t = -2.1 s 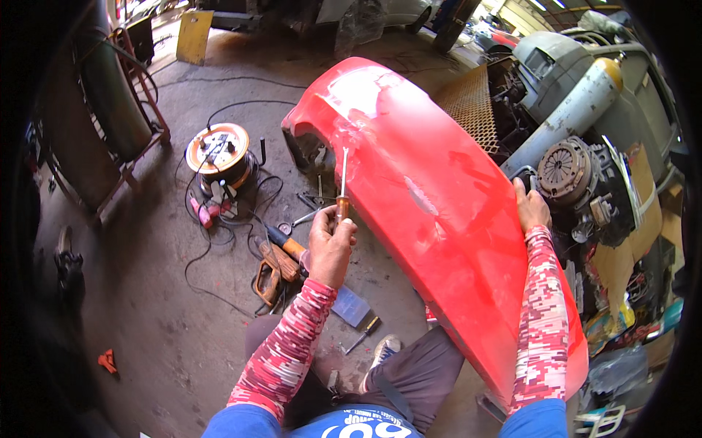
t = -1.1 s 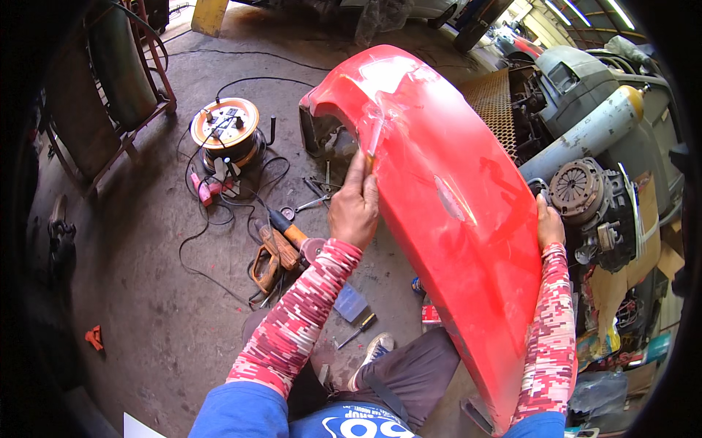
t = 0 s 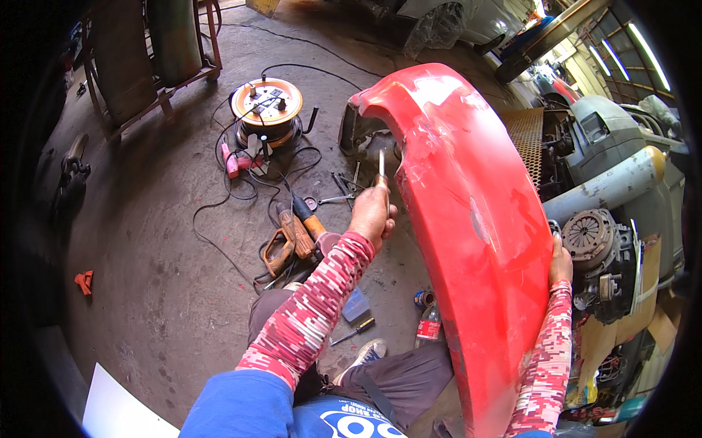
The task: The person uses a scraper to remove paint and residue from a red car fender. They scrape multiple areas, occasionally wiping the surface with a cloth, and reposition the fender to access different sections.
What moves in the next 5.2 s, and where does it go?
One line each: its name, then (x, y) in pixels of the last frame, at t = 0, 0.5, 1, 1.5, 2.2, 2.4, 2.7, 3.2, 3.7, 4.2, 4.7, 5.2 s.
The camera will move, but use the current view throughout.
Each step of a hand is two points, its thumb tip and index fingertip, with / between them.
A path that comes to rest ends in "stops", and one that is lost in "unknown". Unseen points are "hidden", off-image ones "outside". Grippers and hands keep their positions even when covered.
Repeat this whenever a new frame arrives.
amber-handled scraper tool: (382, 178) (389, 172) (385, 171) (383, 178) (390, 186) (388, 198) (393, 203) (392, 201) (388, 188) (364, 161) (389, 175) (416, 312)
left hand: (384, 180)/(389, 191) (385, 186)/(383, 170) (379, 183)/(380, 166) (376, 193)/(376, 177) (388, 203)/(383, 185) (382, 221)/(381, 199) (385, 229)/(387, 206) (386, 234)/(390, 201) (387, 208)/(383, 185) (375, 180)/(360, 167) (388, 200)/(382, 190) (404, 329)/(401, 320)
right hand: (558, 233)/(551, 250) (559, 234)/(553, 249) (560, 234)/(555, 250) (561, 233)/(554, 249) (561, 234)/(554, 250) (560, 233)/(555, 250) (561, 233)/(554, 251) (562, 234)/(556, 252) (562, 234)/(556, 253) (562, 234)/(557, 247) (561, 231)/(558, 246) (558, 228)/(552, 235)

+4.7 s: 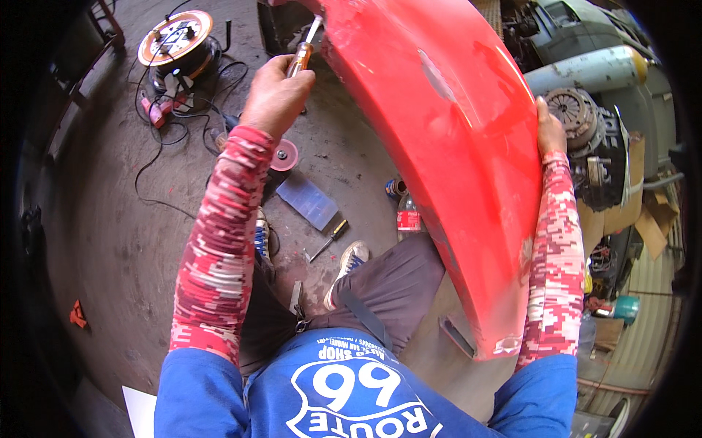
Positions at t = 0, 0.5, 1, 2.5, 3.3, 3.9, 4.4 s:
red car bumper: (466, 126) (458, 124) (455, 114) (452, 123) (471, 156) (473, 184) (473, 184)
amber-handled scraper tool: (306, 47) (380, 201) (397, 243) (367, 214) (409, 236) (405, 269) (422, 274)
left hand: (310, 73)/(304, 68) (370, 225)/(365, 215) (395, 268)/(388, 240) (355, 232)/(355, 213) (393, 237)/(393, 224) (386, 283)/(393, 263) (406, 288)/(415, 270)
right hand: (539, 97)/(536, 116) (535, 93)/(528, 101) (504, 94)/(512, 88) (501, 90)/(510, 80) (513, 93)/(510, 85) (412, 314)/(405, 305) (406, 284)/(400, 275)

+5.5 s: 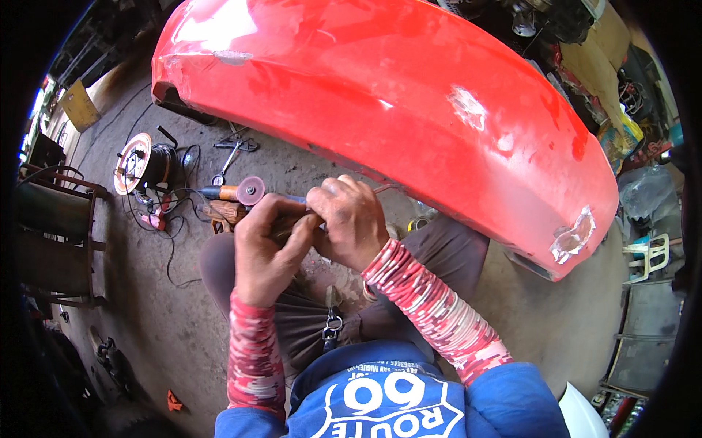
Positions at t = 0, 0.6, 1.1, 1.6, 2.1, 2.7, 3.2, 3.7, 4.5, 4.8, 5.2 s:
amber-handled scraper tool: (327, 208) (344, 212) (350, 215) (344, 243) (360, 234) (348, 227) (337, 230) (342, 224) (307, 225) (309, 226) (313, 211)
left hand: (313, 217)/(307, 212) (323, 216)/(319, 215) (180, 180)/(207, 178) (180, 201)/(218, 202) (163, 252)/(215, 224) (263, 198)/(305, 206) (126, 252)/(155, 233) (166, 228)/(202, 209) (110, 280)/(157, 242) (74, 354)/(97, 283) (55, 313)/(100, 243)
right hand: (316, 220)/(324, 210) (331, 213)/(339, 210) (339, 210)/(349, 209) (327, 234)/(335, 232) (335, 222)/(353, 222) (333, 214)/(351, 215) (327, 227)/(329, 220) (335, 224)/(338, 218) (284, 219)/(301, 214) (283, 215)/(310, 212) (285, 198)/(313, 200)

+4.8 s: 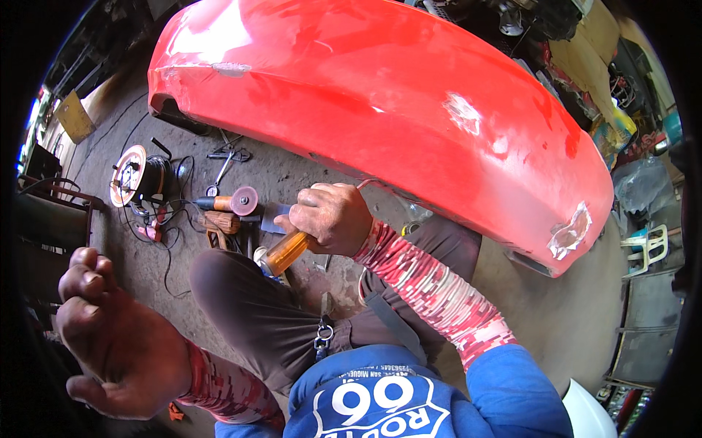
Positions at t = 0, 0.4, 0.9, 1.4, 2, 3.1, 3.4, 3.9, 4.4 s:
amber-handled scraper tool: (307, 234) (310, 219) (333, 238) (324, 225) (347, 221) (295, 227) (303, 220) (310, 213) (306, 215)
left hand: (76, 365)/(98, 294) (56, 324)/(100, 254) (103, 233)/(188, 208) (170, 229)/(223, 205) (218, 196)/(270, 203) (124, 279)/(184, 245) (73, 359)/(90, 272) (58, 311)/(91, 277) (112, 236)/(155, 229)
right hand: (280, 223)/(308, 220) (282, 206)/(310, 208) (306, 223)/(335, 228) (292, 211)/(321, 214) (321, 210)/(329, 207) (271, 215)/(297, 216) (275, 201)/(303, 206) (286, 193)/(311, 201) (281, 204)/(302, 207)

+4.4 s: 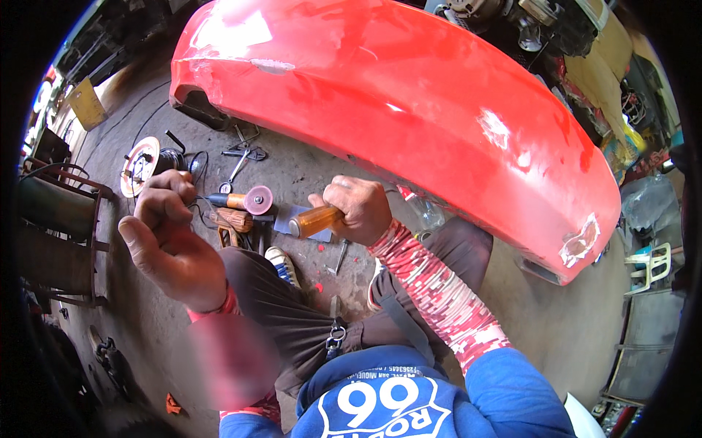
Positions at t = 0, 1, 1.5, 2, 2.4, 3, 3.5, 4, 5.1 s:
amber-handled scraper tool: (338, 214) (371, 221) (373, 213) (381, 225) (371, 217) (380, 226) (352, 204) (367, 217) (373, 217)
left hand: (139, 219)/(187, 215) (380, 245)/(374, 230) (373, 229)/(390, 216) (385, 241)/(382, 231) (379, 234)/(375, 230) (384, 240)/(385, 238) (358, 213)/(371, 219) (366, 224)/(386, 232) (379, 231)/(389, 226)
right hand: (313, 201)/(334, 205) (413, 193)/(405, 189) (433, 192)/(416, 190) (440, 188)/(418, 185) (432, 202)/(416, 193) (423, 198)/(413, 189) (425, 197)/(412, 191) (424, 197)/(414, 189) (378, 213)/(364, 225)

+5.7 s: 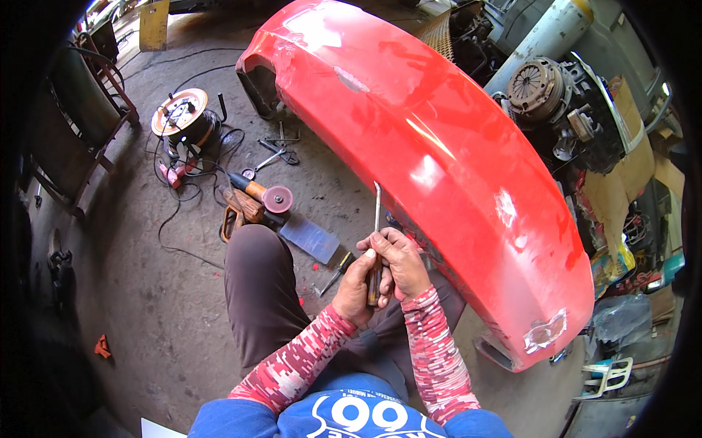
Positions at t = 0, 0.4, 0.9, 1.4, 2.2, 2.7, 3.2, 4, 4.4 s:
amber-handled scraper tool: (376, 246) (361, 237) (365, 237) (367, 239) (364, 239) (378, 238) (353, 240) (334, 222) (300, 132)
left hand: (370, 251)/(387, 268) (362, 250)/(369, 255) (361, 253)/(375, 260) (366, 256)/(374, 262) (367, 263)/(364, 272) (378, 266)/(381, 274) (357, 255)/(373, 267) (342, 256)/(338, 253) (294, 167)/(285, 150)
right hand: (381, 232)/(369, 244) (362, 230)/(351, 239) (364, 227)/(353, 241) (364, 227)/(359, 238) (363, 225)/(356, 237) (374, 223)/(368, 238) (349, 230)/(352, 235) (387, 239)/(390, 214) (488, 101)/(496, 91)

